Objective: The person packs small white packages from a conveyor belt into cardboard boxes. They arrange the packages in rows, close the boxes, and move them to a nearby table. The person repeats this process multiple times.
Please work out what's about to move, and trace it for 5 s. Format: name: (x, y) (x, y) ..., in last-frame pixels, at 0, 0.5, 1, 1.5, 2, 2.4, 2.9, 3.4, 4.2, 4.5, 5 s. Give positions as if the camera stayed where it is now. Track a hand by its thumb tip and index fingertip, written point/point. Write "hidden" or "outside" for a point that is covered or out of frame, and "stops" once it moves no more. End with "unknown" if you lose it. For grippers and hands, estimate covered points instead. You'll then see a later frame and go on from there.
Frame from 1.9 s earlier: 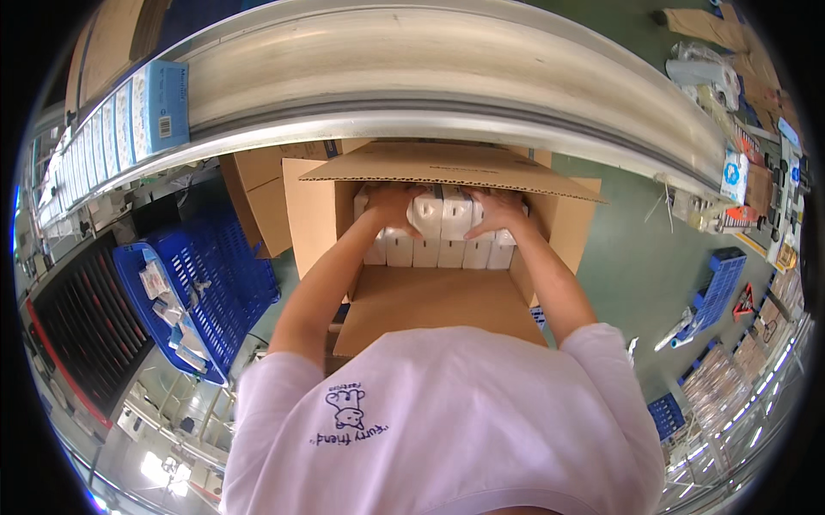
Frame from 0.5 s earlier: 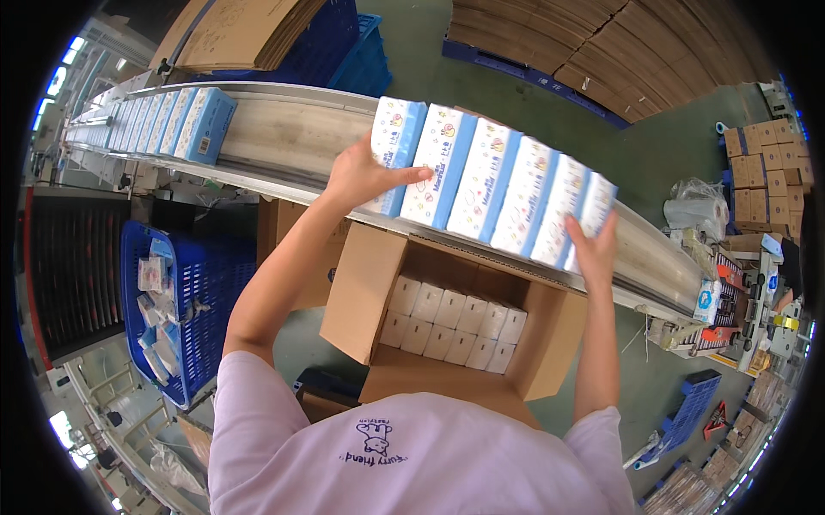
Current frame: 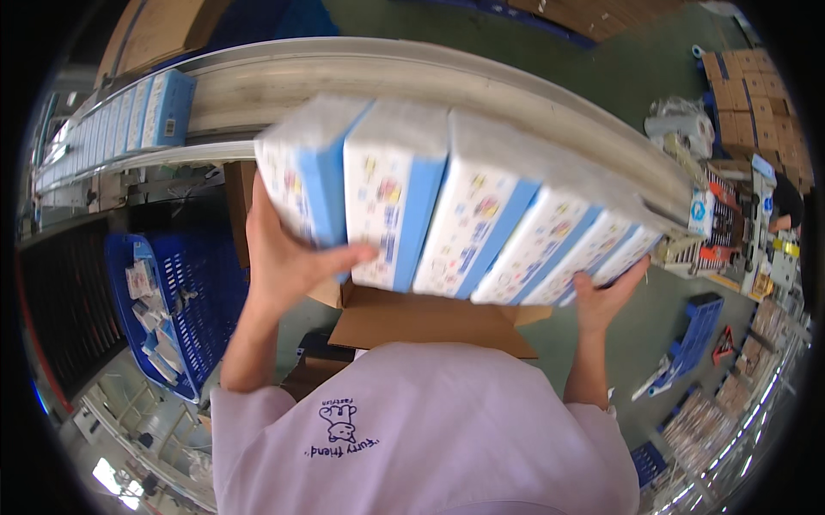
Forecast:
row of white-and-blue tissue packs: (458, 212) (437, 221) (441, 215) (430, 204) stops
row of white-and-blue tissue packs: (135, 118) (135, 118) (135, 118) (135, 118) (281, 97) (421, 95) (458, 192) (429, 297) stops
single white-and-blue tissue pack: hidden hidden hidden hidden hidden hidden hidden (391, 294) (395, 274) (438, 284) (450, 294)
left hand: (374, 243)/(309, 161) (393, 254)/(399, 192) (417, 226)/(386, 211) (301, 200)/(311, 197) (214, 79)/(186, 99) (347, 97)/(315, 63) (370, 232)/(290, 116) (376, 262)/(375, 260) (378, 312)/(380, 245) (397, 320)/(419, 261) (403, 332)/(437, 268)
right hand: (572, 266)/(635, 237) (470, 265)/(487, 214) (472, 236)/(502, 222) (452, 247)/(452, 224) (462, 116)/(468, 99) (521, 118)/(554, 95) (582, 243)/(647, 212) (470, 276)/(489, 278) (432, 275)/(421, 215) (482, 300)/(475, 247) (493, 298)/(499, 266)

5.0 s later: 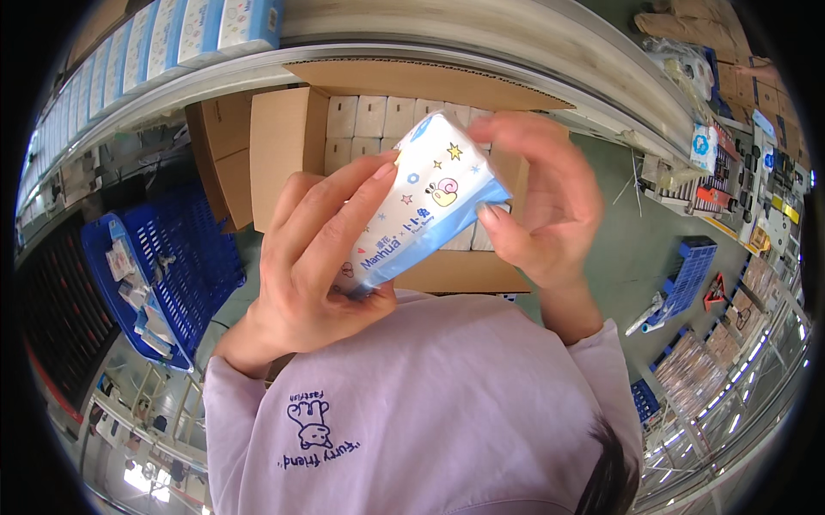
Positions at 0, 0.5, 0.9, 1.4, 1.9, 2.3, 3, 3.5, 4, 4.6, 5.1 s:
single white-and-blue tissue pack: (419, 203) (393, 223) (389, 223) (344, 168) (360, 213) (340, 222) stops
row of white-and-blue tissue packs: (181, 32) (181, 32) (181, 32) (181, 32) (181, 32) outside (418, 147) (402, 176) (379, 174) stops
row of white-and-blue tissue packs: hidden hidden hidden hidden (125, 52) (125, 52) (125, 52) (125, 52) (237, 14) outside (399, 141)
single white-and-blue tissue pack: hidden hidden hidden hidden hidden hidden hidden hidden (192, 29) (294, 12) (330, 136)
left hand: (365, 262)/(395, 164) (353, 277)/(387, 179) (352, 280)/(383, 183) (328, 174)/(339, 145) (337, 240)/(338, 178) (272, 21)/outside (336, 194)/(251, 138) (372, 146)/(346, 143) (178, 39)/(139, 53) (283, 40)/(255, 8) (347, 145)/(295, 91)
right hand: (482, 208)/(489, 159) (490, 217)/(487, 194) (468, 197)/(470, 187) (360, 247)/(340, 229) (395, 244)/(369, 227) (526, 5)/(532, 6) (528, 222)/(625, 184) (454, 138)/(477, 140) (466, 125)/(461, 92) (555, 74)/(645, 54) (473, 175)/(538, 124)

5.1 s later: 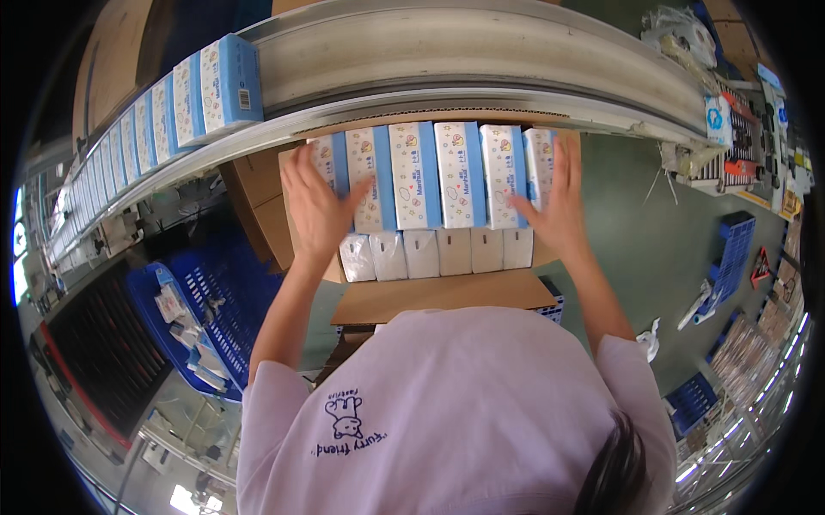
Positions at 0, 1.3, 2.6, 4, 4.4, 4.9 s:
brown cardboard box: (436, 225) (436, 225) (436, 225) (436, 225) (385, 219) (400, 220)
row of white-and-blue tissue packs: (436, 176) (389, 161) stops
single white-and-blue tissue pack: (371, 178) (352, 157) (357, 221) (347, 161) (346, 168) hidden
left hand: (387, 184)/(330, 138) (363, 174)/(330, 150) (343, 215)/(337, 186) (279, 227)/(263, 211) (253, 245)/(244, 225) (368, 209)/(372, 175)
right hand: (507, 196)/(558, 138) (388, 211)/(380, 168) (393, 256)/(371, 233) (330, 216)/(315, 166) (550, 179)/(566, 161) (429, 311)/(427, 257)

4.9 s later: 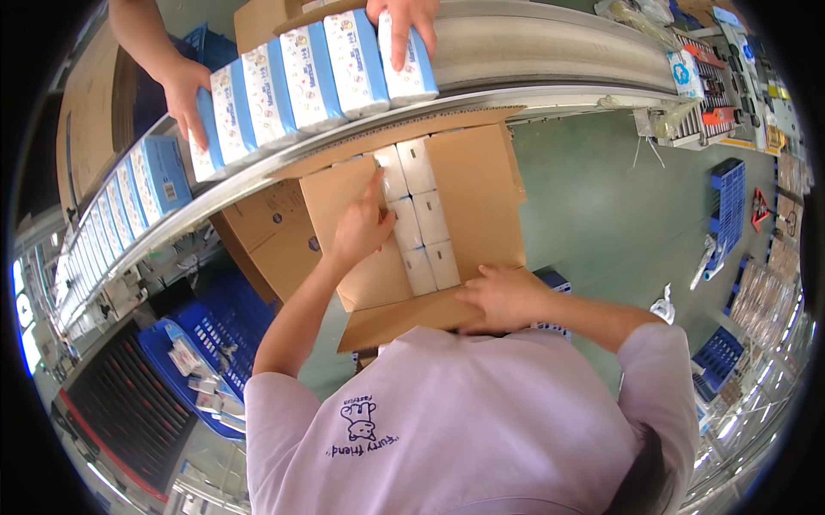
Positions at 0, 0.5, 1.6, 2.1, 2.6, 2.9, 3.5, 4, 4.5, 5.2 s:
brown cardboard box: (419, 225) (423, 219) (596, 234) (668, 187) (678, 101) (687, 81) (701, 78) (698, 67) hidden hidden
left hand: (390, 217)/(389, 184) (386, 268)/(381, 244) (631, 173)/(604, 169) (710, 126)/(689, 120) (668, 72)/(657, 79) (698, 77)/(686, 61) (689, 87)/(680, 75) (634, 201)/(626, 201) (647, 243)/(640, 244) (560, 327)/(559, 326)
right hand: (466, 302)/(453, 252) (468, 206)/(482, 183) (652, 284)/(636, 275) (702, 245)/(689, 235) (723, 89)/(714, 94) (707, 62)/(707, 64) (703, 70)/(706, 60) (697, 69)/(696, 57) (649, 172)/(639, 167) (568, 216)/(563, 214)

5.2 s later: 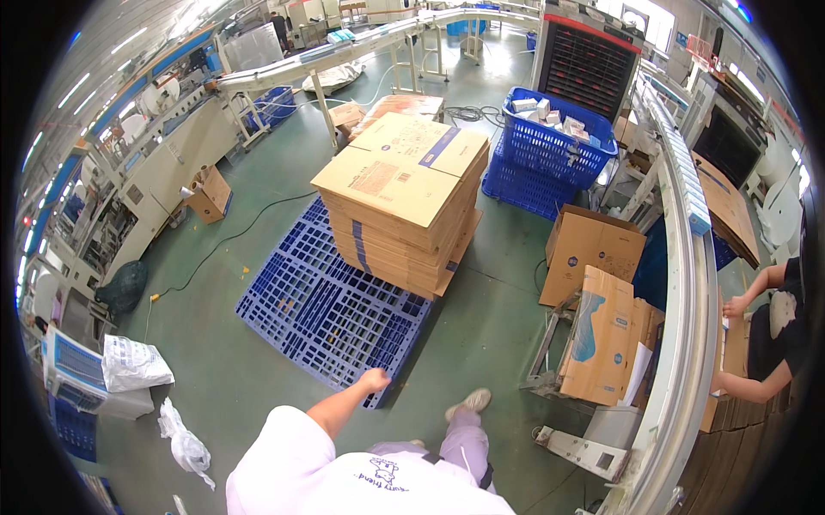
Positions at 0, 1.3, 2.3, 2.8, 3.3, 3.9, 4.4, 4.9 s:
brown cardboard box: (402, 165) (403, 155) (682, 239) (673, 259) (676, 280) (653, 265) (648, 289) (639, 287)
left hand: (390, 382)/(384, 384) (430, 180)/(428, 177) (676, 223)/(680, 232) (691, 238)/(699, 242) (705, 294)/(718, 306) (669, 216)/(672, 214) (660, 234)/(657, 252) (628, 231)/(633, 236)
right hand: (496, 453)/(492, 453) (559, 326)/(559, 326) (710, 303)/(727, 315) (663, 287)/(682, 301) (674, 282)/(686, 296) (642, 300)/(631, 311) (644, 224)/(660, 239) (650, 338)/(650, 350)

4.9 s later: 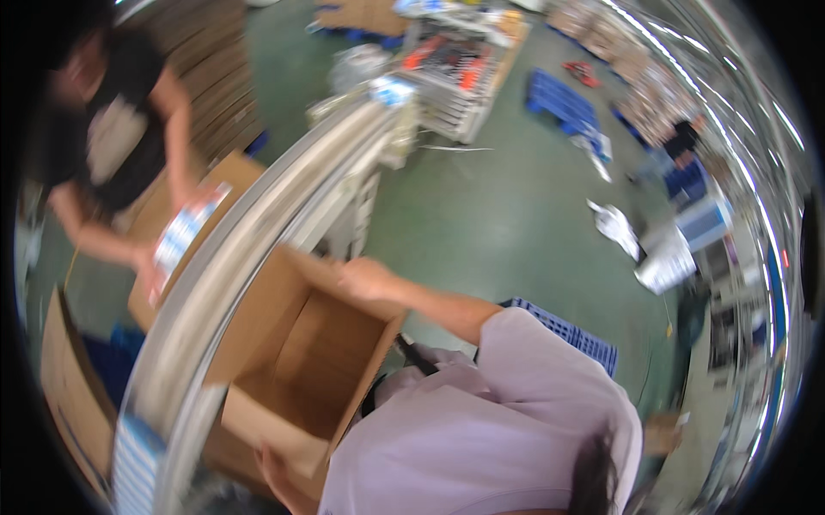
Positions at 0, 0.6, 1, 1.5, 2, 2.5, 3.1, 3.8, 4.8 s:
brown cardboard box: (303, 360) (317, 344) (321, 334) (316, 350) (314, 355) (294, 369) stops
row of white-and-blue tissue packs: hidden (147, 427) (147, 427) (147, 427) (147, 427) (171, 383) (204, 299) (368, 375) (329, 375)
row of white-and-blue tissue packs: hidden hidden hidden hidden hidden (145, 456) (145, 456) (145, 456) (179, 377)
left hand: (266, 444)/(255, 437) (331, 420)/(291, 411) (329, 420)/(288, 413) (335, 438)/(285, 430) (338, 438)/(292, 434) (156, 424)/(141, 433) (169, 347)/(160, 357) (330, 381)/(329, 395) (142, 407)/(138, 425)
right hand: (343, 281)/(345, 268) (356, 266)/(358, 254) (378, 235)/(377, 233) (336, 277)/(336, 250) (343, 288)/(339, 269) (258, 245)/(249, 240) (219, 250)/(228, 205) (357, 347)/(370, 335) (235, 273)/(227, 264)

